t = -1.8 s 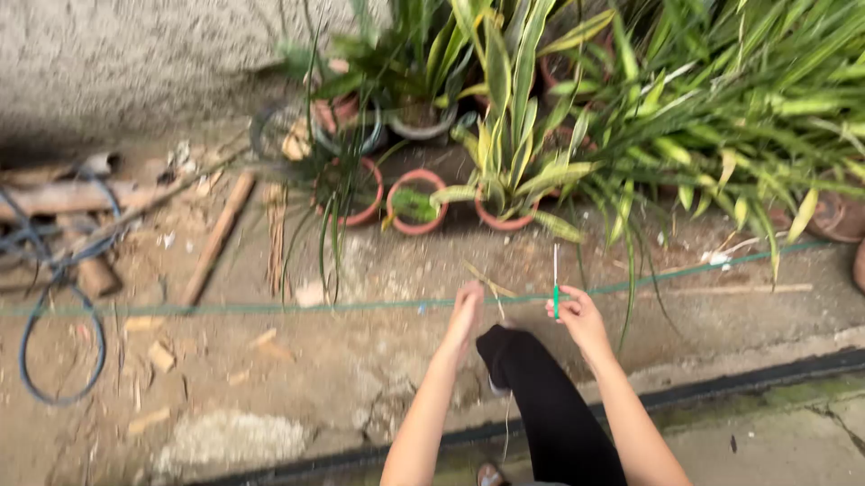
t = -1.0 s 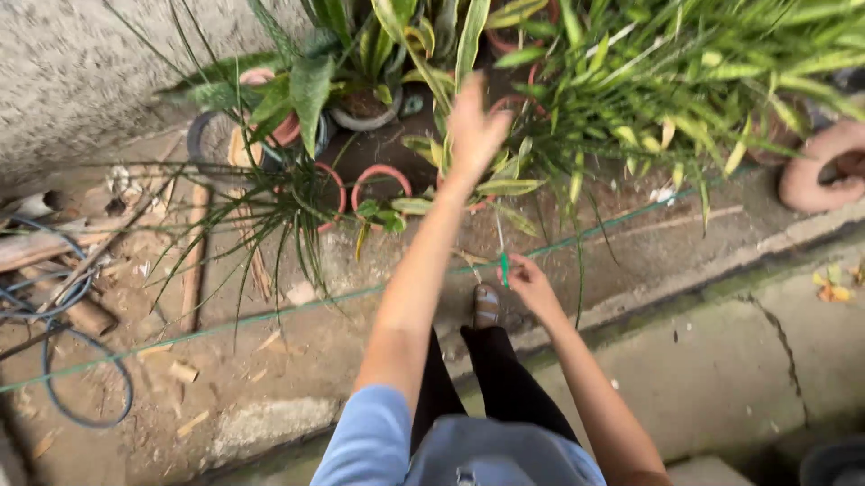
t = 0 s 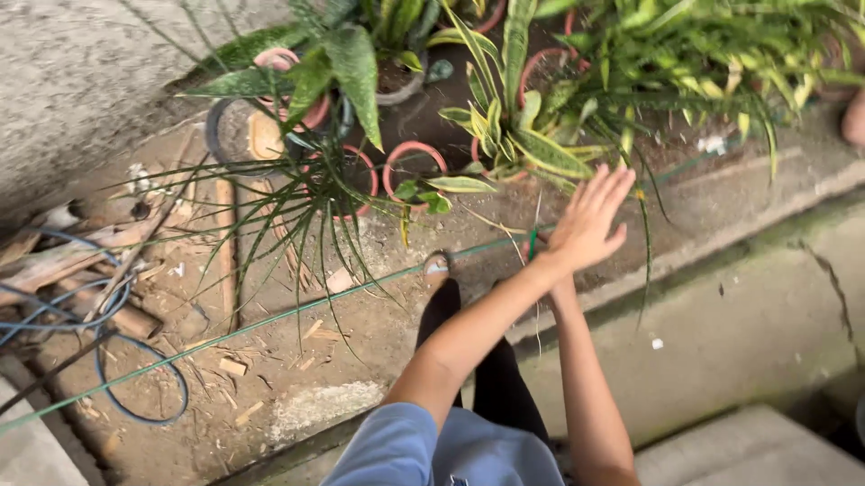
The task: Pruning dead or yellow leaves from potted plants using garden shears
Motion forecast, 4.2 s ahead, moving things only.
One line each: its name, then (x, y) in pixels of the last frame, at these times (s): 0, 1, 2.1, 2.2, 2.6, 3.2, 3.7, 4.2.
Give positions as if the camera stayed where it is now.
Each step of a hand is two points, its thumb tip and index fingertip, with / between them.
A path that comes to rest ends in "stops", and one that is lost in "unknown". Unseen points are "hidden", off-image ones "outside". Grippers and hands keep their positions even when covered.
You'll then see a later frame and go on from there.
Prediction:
green-handled scissors: (534, 232) (527, 203) (453, 261) (452, 253) (458, 226) (454, 231) (445, 216) (438, 207)
small green leaf with a withered tip: (437, 203) (437, 203) (437, 203) (438, 204) (444, 212) (435, 219) (427, 196) (424, 183)
left hand: (622, 225)/(634, 173) (536, 262)/(522, 230) (444, 222)/(446, 201) (446, 208)/(447, 191) (445, 207)/(448, 183) (437, 210)/(436, 208) (426, 186)/(425, 182) (422, 177)/(420, 174)
right hand: (579, 239)/(585, 218) (529, 223)/(531, 201) (448, 269)/(456, 256) (450, 262)/(458, 249) (453, 239)/(461, 226) (453, 244)/(457, 228) (447, 231)/(449, 215) (442, 221)/(443, 207)

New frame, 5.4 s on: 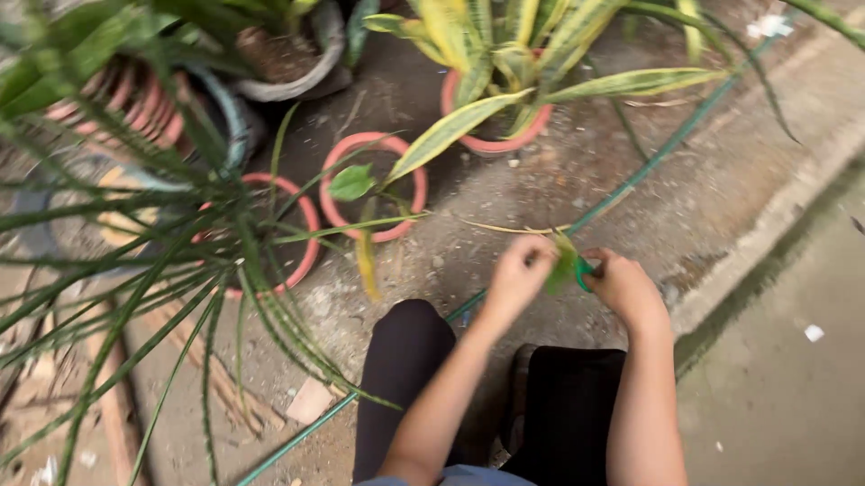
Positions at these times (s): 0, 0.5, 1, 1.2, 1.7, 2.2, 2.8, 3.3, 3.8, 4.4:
green-handled scissors: (581, 267) (594, 271) (569, 253) (558, 246) (535, 232) (488, 229) (467, 238) (483, 252) (561, 319) outside
small green leaf with a withered tip: (562, 262) (492, 208) (440, 236) stops
left hand: (550, 254)/(554, 251) (496, 215)/(490, 215) (551, 273)/(525, 245) (538, 269)/(512, 237) (519, 268)/(498, 238) (433, 259)/(403, 230) (429, 263)/(403, 233) (425, 255)/(397, 230) (488, 323)/(469, 313) (532, 346)/(530, 367)
right hand: (582, 279)/(583, 258) (605, 290)/(602, 268) (577, 271)/(570, 251) (567, 260)/(559, 242) (547, 248)/(541, 229) (502, 243)/(492, 224) (485, 253)/(473, 236) (494, 263)/(487, 248) (556, 321)/(553, 310) (792, 477)/outside

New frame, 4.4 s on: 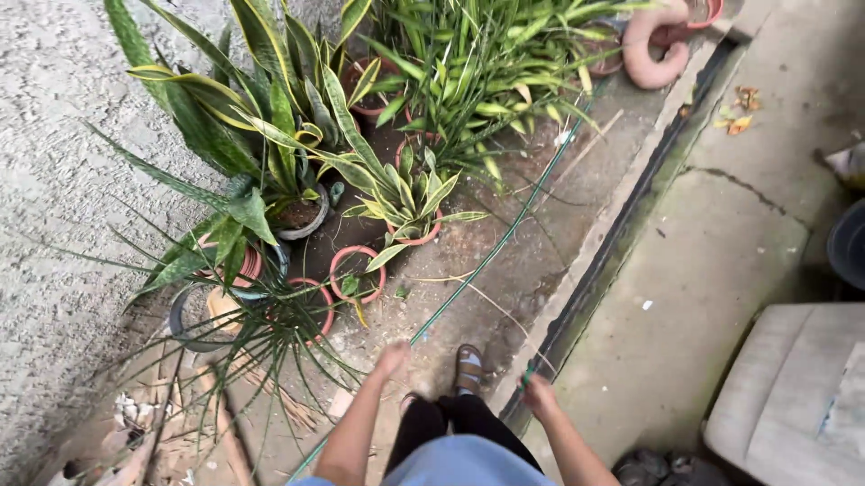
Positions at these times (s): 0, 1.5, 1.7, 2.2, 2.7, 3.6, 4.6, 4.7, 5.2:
green-handled scissors: (528, 373) (595, 87) (585, 64) (570, 47) (610, 1) (610, 5) outside outside outside
left hand: (413, 338)/(417, 345) (612, 67)/(603, 73) (592, 45)/(594, 51) (586, 38)/(580, 45) outside outside outside outside outside
right hand: (523, 369)/(522, 372) (603, 101)/(600, 88) (597, 72)/(587, 61) (580, 64)/(576, 53) (625, 10)/(614, 5) (616, 29)/(603, 26) outside outside outside

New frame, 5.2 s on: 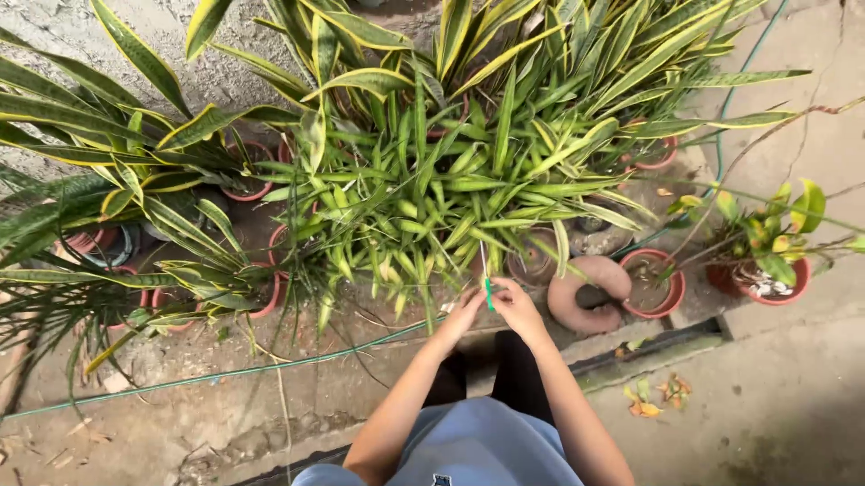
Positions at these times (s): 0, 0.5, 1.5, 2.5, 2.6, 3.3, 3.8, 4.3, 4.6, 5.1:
green-handled scissors: (487, 283) (566, 242) (603, 136) (596, 76) (595, 73) (575, 74) (550, 79) (544, 86) stops
dried snake plant leaf piece: hidden hidden hidden (537, 19) (538, 24) (531, 98) (529, 110) (527, 113) (526, 109) (520, 116)
left hand: (491, 285)/(485, 284) (557, 253)/(547, 249) (534, 58)/(535, 54) (539, 18)/(529, 21) (540, 23)/(531, 29) (526, 95)/(516, 104) (515, 117)/(512, 120) (511, 122)/(509, 120) (513, 123)/(509, 120) (503, 131)/(505, 124)
right hand: (489, 298)/(492, 281) (568, 256)/(567, 237) (609, 149)/(609, 134) (602, 85)/(597, 76) (602, 83)/(597, 74) (570, 65)/(568, 78) (544, 78)/(550, 83) (543, 91)/(549, 94) (551, 94)/(545, 96) (547, 89)/(556, 95)

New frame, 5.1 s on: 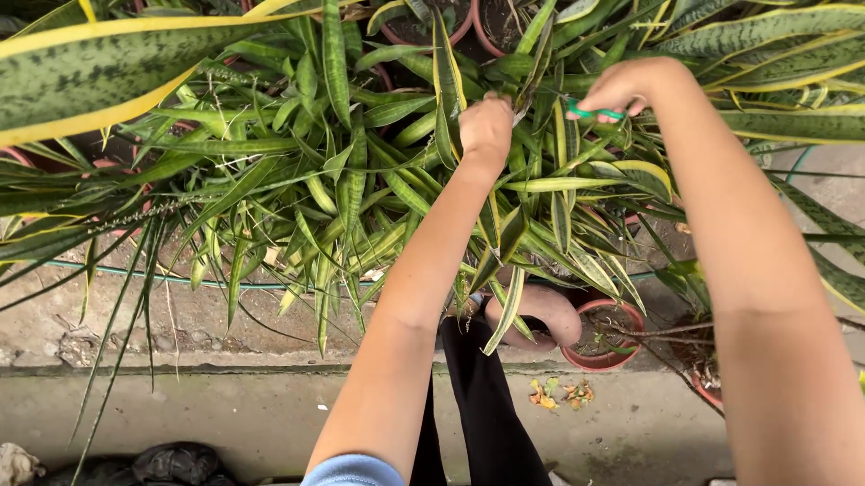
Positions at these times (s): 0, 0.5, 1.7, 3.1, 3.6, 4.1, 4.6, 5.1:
green-handled scissors: (574, 108) (570, 97) (530, 96) (505, 76) (494, 108) (508, 116) (510, 73) (492, 81)
dried snake plant leaf piece: (522, 108) (513, 108) (486, 95) (470, 70) (477, 68) (474, 81) (471, 84) (464, 90)
left hand: (483, 125)/(493, 111) (503, 107)/(496, 111) (472, 87)/(477, 91) (448, 46)/(452, 60) (475, 29)/(454, 26) (488, 41)/(476, 42) (470, 45)/(472, 57) (453, 62)/(465, 72)
right hand: (572, 114)/(585, 122) (560, 93)/(568, 106) (526, 107)/(531, 103) (501, 58)/(496, 72) (496, 98)/(490, 87) (519, 96)/(507, 88) (509, 65)/(508, 80) (482, 84)/(487, 86)

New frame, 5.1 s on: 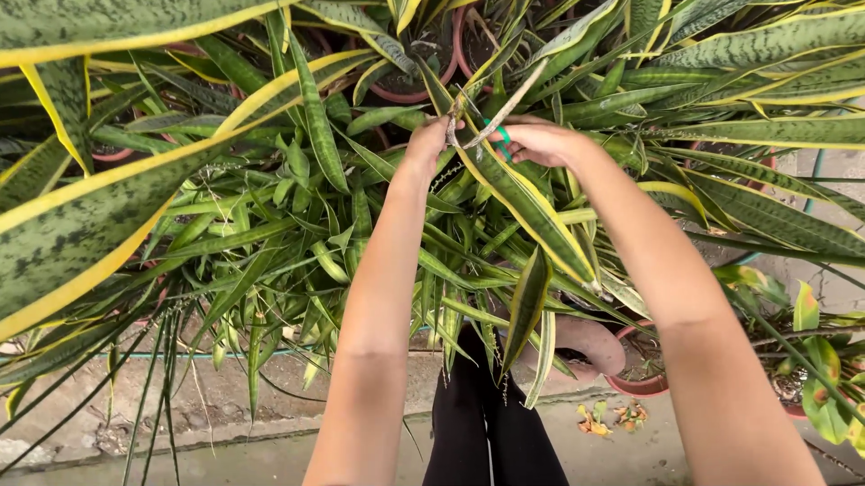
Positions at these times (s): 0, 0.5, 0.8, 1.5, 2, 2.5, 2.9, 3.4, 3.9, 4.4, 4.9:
green-handled scissors: (493, 132) (497, 148) (498, 141) (503, 119) (546, 255) (578, 435) outside outside outside outside outside
dried snake plant leaf piece: (465, 140) (463, 145) (465, 148) (463, 135) (515, 226) (487, 399) outside outside outside outside hidden
left hand: (449, 115)/(462, 123) (448, 116)/(453, 125) (450, 116)/(458, 124) (442, 117)/(458, 118) (487, 199)/(502, 201) (447, 392)/(456, 374) outside outside outside outside outside
right hand: (484, 139)/(489, 136) (499, 150)/(494, 131) (500, 151)/(500, 134) (490, 138)/(488, 110) (522, 249)/(535, 237) (571, 472)/(542, 394) outside/(469, 483) outside outside outside outside

